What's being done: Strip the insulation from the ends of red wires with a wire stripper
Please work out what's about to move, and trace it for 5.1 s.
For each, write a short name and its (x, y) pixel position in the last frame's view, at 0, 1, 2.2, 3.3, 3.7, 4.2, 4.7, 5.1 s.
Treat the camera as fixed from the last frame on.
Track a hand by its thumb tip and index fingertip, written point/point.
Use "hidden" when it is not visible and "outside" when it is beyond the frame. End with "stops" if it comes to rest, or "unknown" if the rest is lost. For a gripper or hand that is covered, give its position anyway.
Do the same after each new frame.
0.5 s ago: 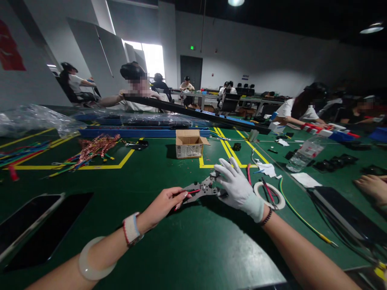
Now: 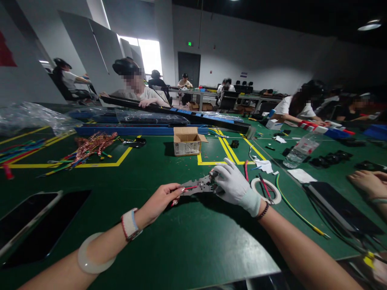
partly stripped red wire: (196, 188) (196, 189) (193, 189) (197, 201) (195, 193) (194, 183) (193, 186) (192, 187)
left hand: (186, 190)/(190, 191) (186, 191)/(185, 196) (186, 193)/(186, 196) (193, 209)/(194, 216) (191, 206)/(194, 209) (192, 205)/(193, 203) (192, 204)/(192, 204) (191, 202)/(194, 199)
right hand: (217, 189)/(215, 184) (217, 188)/(213, 183) (216, 186)/(215, 182) (219, 184)/(213, 179) (218, 187)/(212, 175) (213, 188)/(212, 179) (214, 189)/(216, 188) (215, 186)/(214, 183)

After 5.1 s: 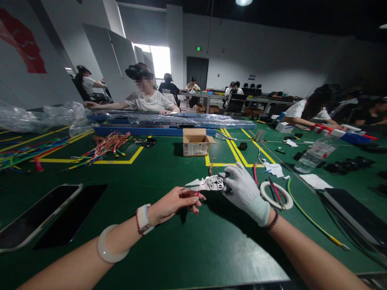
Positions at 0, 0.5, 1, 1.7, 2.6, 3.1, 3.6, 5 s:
partly stripped red wire: (203, 186) (197, 178) (191, 178) (192, 181) (204, 178) (205, 179) (209, 186) (206, 187)
right hand: (225, 187)/(223, 184) (219, 193)/(216, 177) (218, 193)/(218, 187) (220, 191)/(221, 189) (222, 191)/(220, 183) (224, 189)/(223, 187) (228, 189)/(220, 178) (225, 188)/(221, 180)

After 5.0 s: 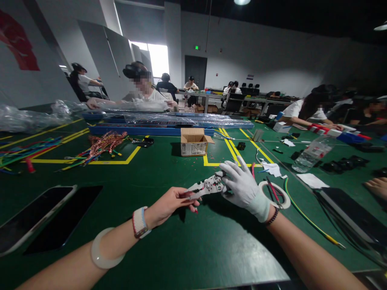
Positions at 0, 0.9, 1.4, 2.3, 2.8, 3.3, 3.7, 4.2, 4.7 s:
silver wire stripper: (213, 184) (210, 186) (211, 182) (207, 185) (207, 185) (207, 184) (208, 182) (210, 184) (215, 146)
partly stripped red wire: (203, 188) (203, 179) (205, 174) (190, 176) (190, 177) (192, 176) (195, 175) (197, 176) (192, 171)
left hand: (199, 201)/(199, 200) (199, 201)/(198, 198) (198, 195)/(200, 195) (199, 201)/(201, 199) (199, 201)/(199, 197) (199, 200)/(200, 197) (199, 199)/(200, 196) (199, 199)/(201, 199) (197, 194)/(199, 192)
right hand: (223, 189)/(219, 181) (221, 189)/(221, 188) (222, 187)/(220, 183) (218, 192)/(214, 178) (216, 192)/(217, 189) (217, 190)/(218, 189) (219, 189)/(216, 183) (219, 190)/(221, 192) (214, 151)/(219, 155)

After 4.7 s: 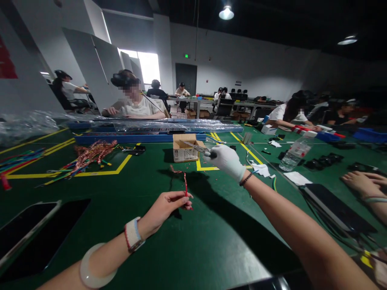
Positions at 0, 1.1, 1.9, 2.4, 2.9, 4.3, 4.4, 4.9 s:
silver wire stripper: (206, 151) (209, 179) (210, 182) (209, 182) (206, 187) (199, 193) (199, 193) (208, 179)
partly stripped red wire: (185, 176) (174, 175) (178, 171) (177, 167) (184, 169) (181, 176) (181, 176) (183, 172)
left hand: (191, 199)/(192, 197) (187, 195)/(186, 192) (184, 190)/(183, 190) (176, 186)/(176, 188) (177, 190)/(179, 190) (180, 188)/(185, 183) (181, 189)/(185, 184) (178, 185)/(178, 183)
right hand: (206, 156)/(211, 160) (217, 186)/(216, 185) (220, 191)/(220, 193) (219, 190)/(216, 192) (212, 196)/(216, 200) (203, 209)/(211, 221) (203, 210)/(211, 222) (218, 191)/(220, 194)

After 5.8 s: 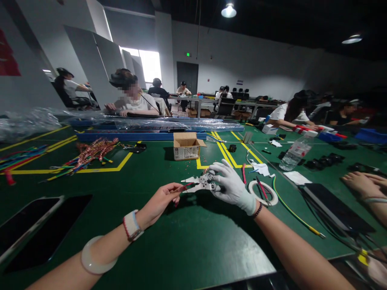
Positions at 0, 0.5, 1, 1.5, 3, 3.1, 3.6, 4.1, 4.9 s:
partly stripped red wire: (193, 184) (193, 187) (193, 188) (193, 187) (191, 184) (191, 184) (191, 186) (188, 176) (181, 177)
left hand: (186, 190)/(187, 188) (186, 192)/(188, 189) (185, 190)/(188, 187) (183, 189)/(187, 190) (181, 191)/(185, 190) (181, 191)/(184, 191) (185, 193)/(189, 193) (190, 201)/(192, 200) (191, 202)/(193, 199)
right hand: (214, 189)/(208, 180) (212, 193)/(204, 180) (213, 195)/(205, 182) (211, 196)/(205, 182) (209, 192)/(208, 188) (210, 191)/(210, 189) (213, 188)/(212, 186) (212, 191)/(206, 177) (211, 191)/(208, 188)

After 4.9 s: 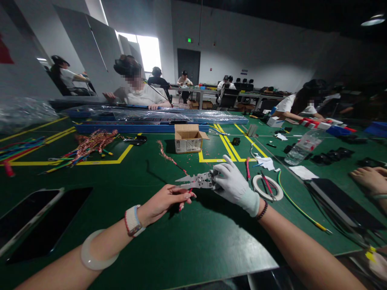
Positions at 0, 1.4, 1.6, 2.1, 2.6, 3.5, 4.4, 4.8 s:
partly stripped red wire: (183, 171) (201, 182) (203, 180) (203, 176) (202, 177) (201, 178) (200, 188) (200, 186)
left hand: (194, 197)/(195, 194) (192, 198)/(193, 201) (192, 198)/(192, 200) (190, 193)/(194, 193) (191, 195)/(195, 197) (191, 195)/(195, 195) (191, 193)/(191, 201) (191, 196)/(187, 201)
right hand: (214, 185)/(211, 183) (217, 184)/(219, 183) (217, 187)/(218, 183) (215, 185)/(217, 182) (220, 181)/(217, 182) (220, 181)/(214, 180) (220, 181)/(214, 175) (219, 185)/(212, 177)

